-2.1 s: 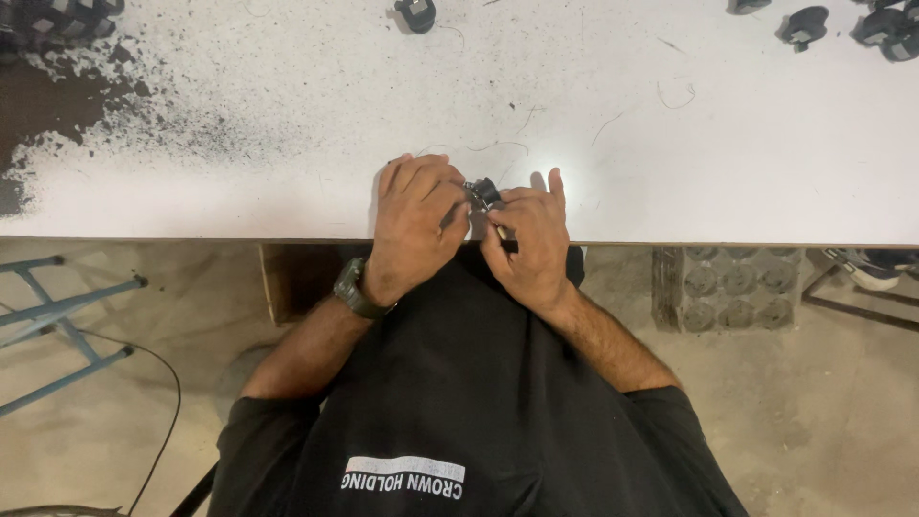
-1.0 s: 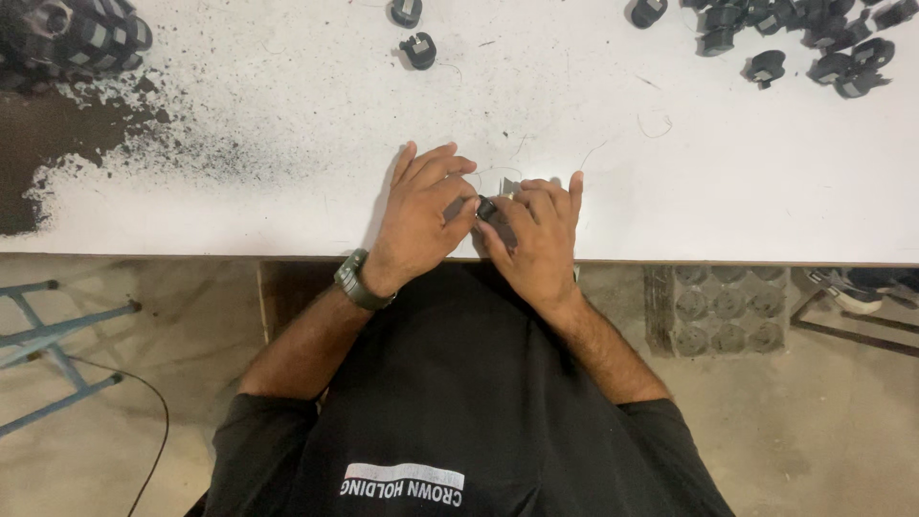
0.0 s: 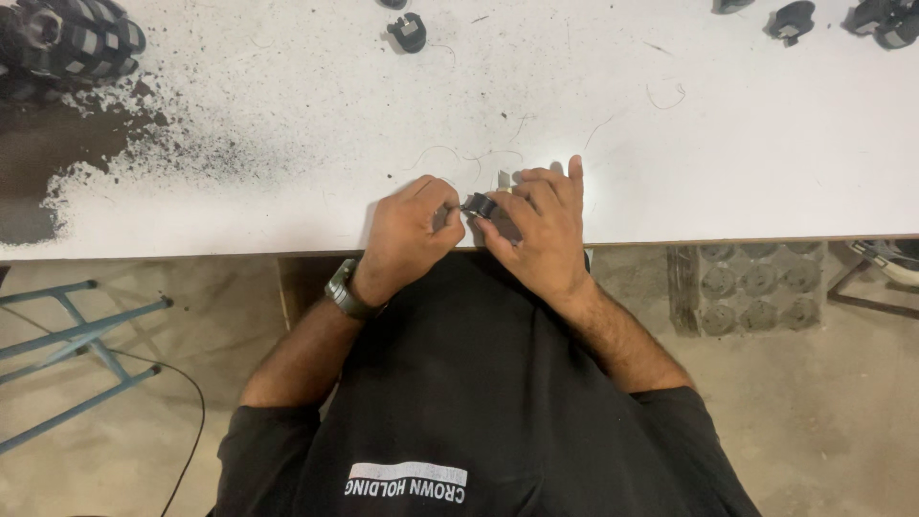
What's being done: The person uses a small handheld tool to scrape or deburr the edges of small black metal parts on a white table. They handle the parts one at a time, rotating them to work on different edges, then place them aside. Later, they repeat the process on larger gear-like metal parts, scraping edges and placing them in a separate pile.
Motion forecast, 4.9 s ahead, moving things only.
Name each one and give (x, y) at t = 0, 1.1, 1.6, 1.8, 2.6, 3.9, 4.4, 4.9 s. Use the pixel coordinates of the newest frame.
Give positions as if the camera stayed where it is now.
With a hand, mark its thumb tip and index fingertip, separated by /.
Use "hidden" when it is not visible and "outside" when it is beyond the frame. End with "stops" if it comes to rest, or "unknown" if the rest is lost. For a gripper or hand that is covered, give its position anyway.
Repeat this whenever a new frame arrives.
small scraper blade with taped grip: (504, 182) (689, 147) (527, 164) (499, 170) (495, 223) (496, 246) (491, 232) (490, 173)
small black metal part: (478, 205) (618, 100) (735, 21) stops
small black metal part: (408, 32) (408, 32) (453, 161) (467, 201) stops
left hand: (456, 210)/(450, 206) (420, 72)/(390, 55) (466, 177)/(452, 153) (482, 207)/(467, 189) (468, 219)/(462, 200) (459, 212)/(459, 208) (458, 208)/(459, 198) (448, 203)/(443, 195)
right hand: (485, 224)/(495, 198) (672, 161)/(689, 154) (518, 209)/(514, 179) (482, 223)/(485, 184) (497, 230)/(504, 215) (485, 232)/(483, 231) (485, 222)/(478, 216) (474, 215)/(480, 184)

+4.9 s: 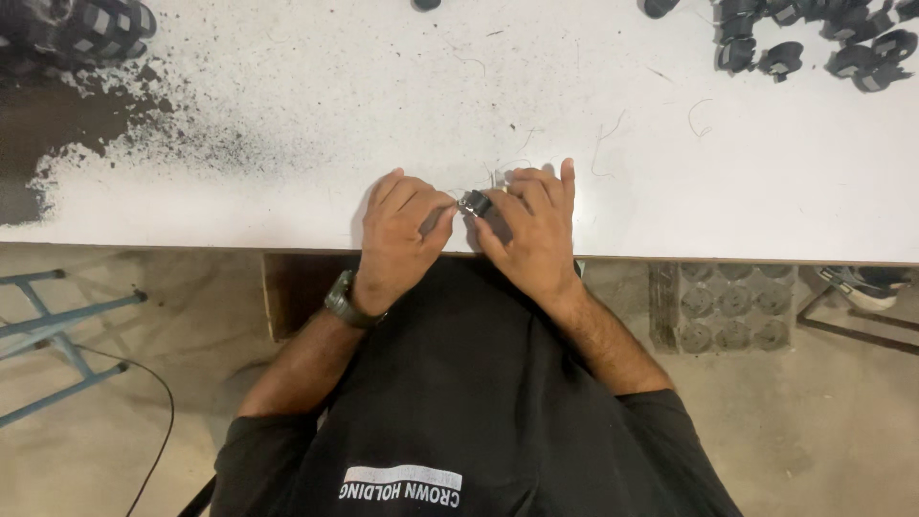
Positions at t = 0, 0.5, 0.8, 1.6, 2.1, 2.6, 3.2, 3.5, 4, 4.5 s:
small scraper blade with taped grip: (495, 182) (499, 197) (494, 198) (499, 259) (509, 245) (562, 185) (500, 193) (507, 194) (494, 244) (497, 243)
small black metal part: (475, 203) (475, 219) (476, 222) (485, 220) (494, 208) (701, 44) stops
small black metal part: (427, 3) hidden hidden hidden hidden outside (483, 219) (484, 212) (478, 211) (478, 208)
left hand: (453, 209)/(450, 201) (451, 226)/(450, 220) (465, 233)/(465, 226) (470, 236)/(456, 233) (474, 229)/(464, 225) (440, 7)/outside (465, 239)/(480, 204) (465, 234)/(472, 217) (463, 226)/(462, 219) (475, 228)/(467, 230)
right hand: (477, 222)/(486, 192) (475, 237)/(487, 214) (473, 238)/(487, 215) (489, 248)/(494, 243) (506, 228)/(504, 221) (566, 199)/(562, 189) (479, 234)/(492, 204) (480, 231)/(499, 207) (488, 244)/(493, 231) (483, 235)/(488, 230)

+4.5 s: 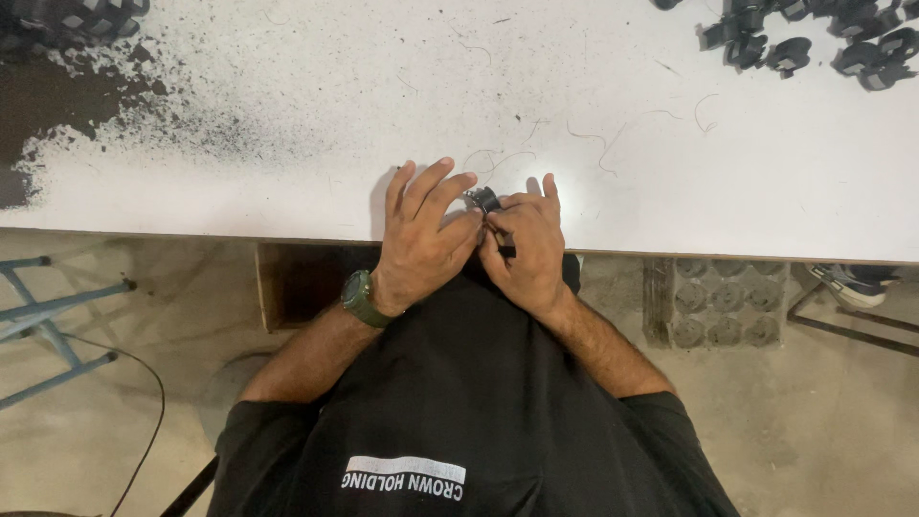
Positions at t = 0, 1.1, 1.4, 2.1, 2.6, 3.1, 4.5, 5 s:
small scraper blade with taped grip: (500, 236) (498, 236) (499, 235) (498, 236) (501, 180) (498, 188) (716, 211) (715, 192)
small black metal part: (482, 200) (483, 200) (482, 198) (480, 201) (482, 203) (487, 211) (555, 175) (671, 41)
left hand: (478, 219)/(470, 222) (474, 213)/(471, 209) (465, 213)/(465, 209) (462, 214)/(464, 207) (458, 210)/(459, 201) (467, 228)/(469, 219) (518, 234)/(531, 182) (645, 98)/(645, 90)
right hand: (485, 227)/(491, 222) (489, 226)/(494, 221) (486, 223)/(492, 218) (492, 228)/(493, 220) (483, 220)/(490, 190) (481, 228)/(490, 203) (704, 216)/(743, 215) (708, 198)/(713, 201)

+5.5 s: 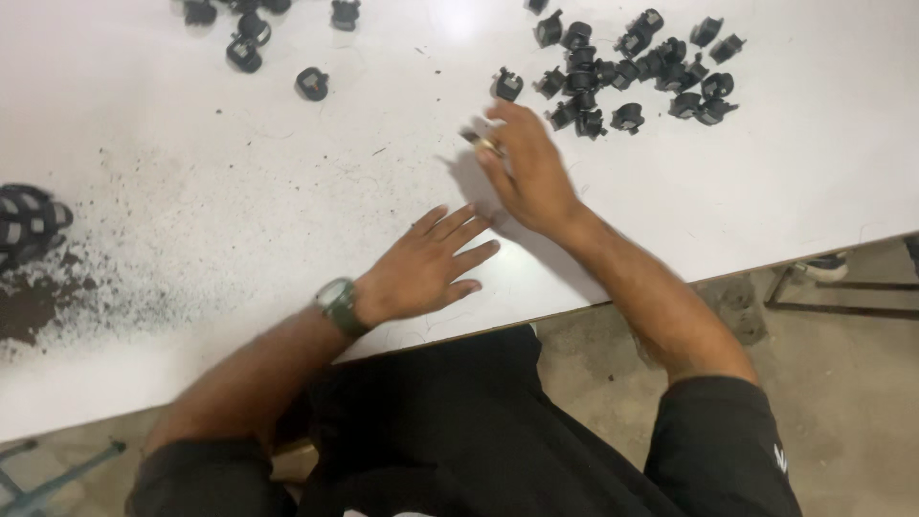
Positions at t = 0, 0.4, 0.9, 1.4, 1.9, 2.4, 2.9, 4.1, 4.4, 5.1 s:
small scraper blade with taped grip: (481, 142) outside outside (600, 6) (414, 184) (297, 377) (438, 255) (429, 263) (432, 264) (472, 260)
pile of small black metal parts: (639, 72) (646, 64) (796, 49) (770, 105) stops
gear-like black metal stator: (24, 210) (24, 210) (24, 210) (24, 210) (24, 210) (24, 210) (97, 133) (274, 297) (274, 303) (385, 331)
gear-like black metal stator: (36, 220) (36, 220) (36, 220) (36, 220) (36, 220) (36, 220) hidden (304, 285) (301, 294) (278, 300)
gear-like black metal stator: (47, 230) (47, 230) (47, 230) (47, 230) (47, 230) (47, 230) hidden (311, 297) (308, 308) (285, 327)
left hand: (482, 286)/(501, 243) (439, 310)/(459, 263) (376, 281)/(380, 247) (423, 219)/(423, 173) (390, 249)/(388, 193) (182, 430)/(171, 396) (227, 131)/(178, 110) (309, 330)/(303, 264) (307, 328)/(281, 255) (406, 339)/(402, 269)
right hand: (484, 154)/(484, 137) outside outside outside (412, 187)/(407, 167) (302, 391)/(298, 385) (439, 266)/(440, 262) (431, 277)/(442, 264) (435, 275)/(445, 262) (472, 272)/(484, 255)

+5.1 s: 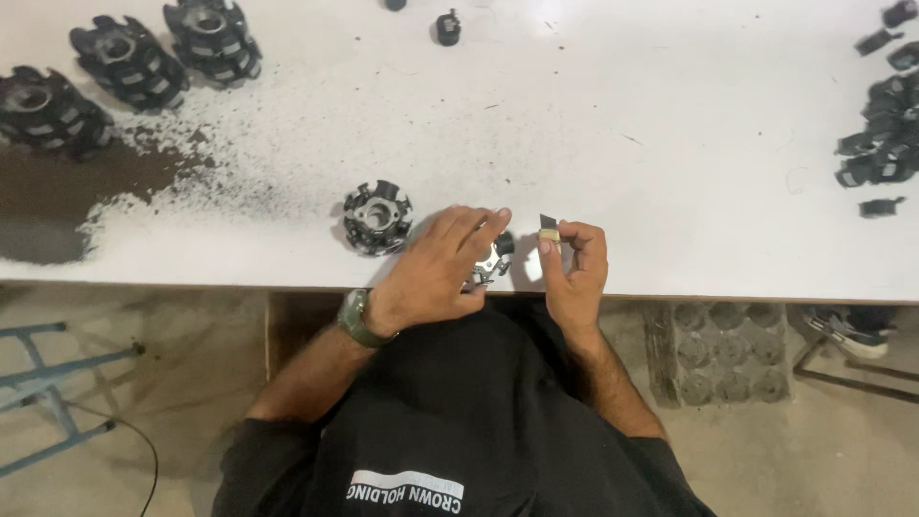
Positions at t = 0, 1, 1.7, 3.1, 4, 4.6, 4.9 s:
small scraper blade with taped grip: (549, 230) (526, 255) (516, 268) (522, 265) (522, 260) (521, 276) (514, 279)
gear-like black metal stator: (482, 256) (505, 244) (492, 244) (485, 252) (492, 253) (499, 263) (499, 264)
left hand: (478, 283)/(503, 208) (495, 268)/(503, 241) (489, 261)/(489, 246) (486, 254)/(479, 235) (478, 246)/(486, 232) (482, 255)/(485, 240) (481, 260)/(484, 246)
right hand: (546, 241)/(561, 227) (517, 253)/(524, 239) (509, 266)/(515, 254) (516, 258)/(519, 252) (510, 256)/(516, 249) (509, 268)/(517, 261) (504, 272)/(511, 266)

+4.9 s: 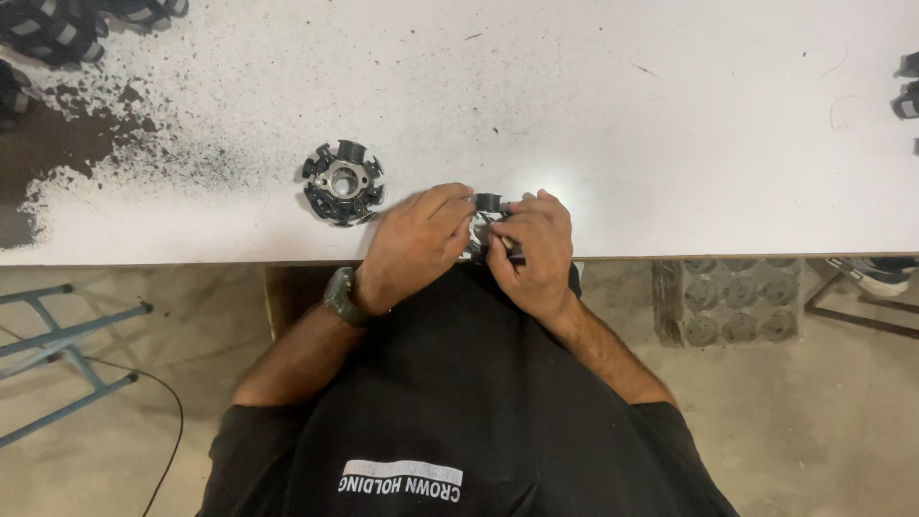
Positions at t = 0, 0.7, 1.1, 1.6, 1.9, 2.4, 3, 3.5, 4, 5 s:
small scraper blade with taped grip: (504, 241) (498, 238) (587, 182) (593, 182) (521, 213) (500, 217) (494, 232) (492, 226) (492, 235) (504, 220)
gear-like black metal stator: (484, 228) (481, 223) (561, 170) (582, 147) stops
gear-like black metal stator: (342, 181) (342, 181) (342, 181) (391, 187) (461, 218) (454, 215) (457, 213) (460, 212) stops
left hand: (466, 222)/(469, 206) (469, 226)/(461, 215) (404, 269)/(377, 245) (426, 224)/(376, 132) (478, 259)/(463, 181) (410, 237)/(404, 240) (463, 217)/(460, 203) (465, 214)/(462, 206) (463, 218)/(454, 215) (455, 208)/(459, 193)
right hand: (492, 233)/(499, 228) (490, 230)/(493, 222) (574, 168)/(582, 164) (589, 191)/(607, 182) (522, 218)/(532, 211) (491, 215)/(494, 208) (484, 225)/(489, 217) (484, 224)/(489, 214) (481, 228)/(484, 218) (492, 213)/(497, 208)

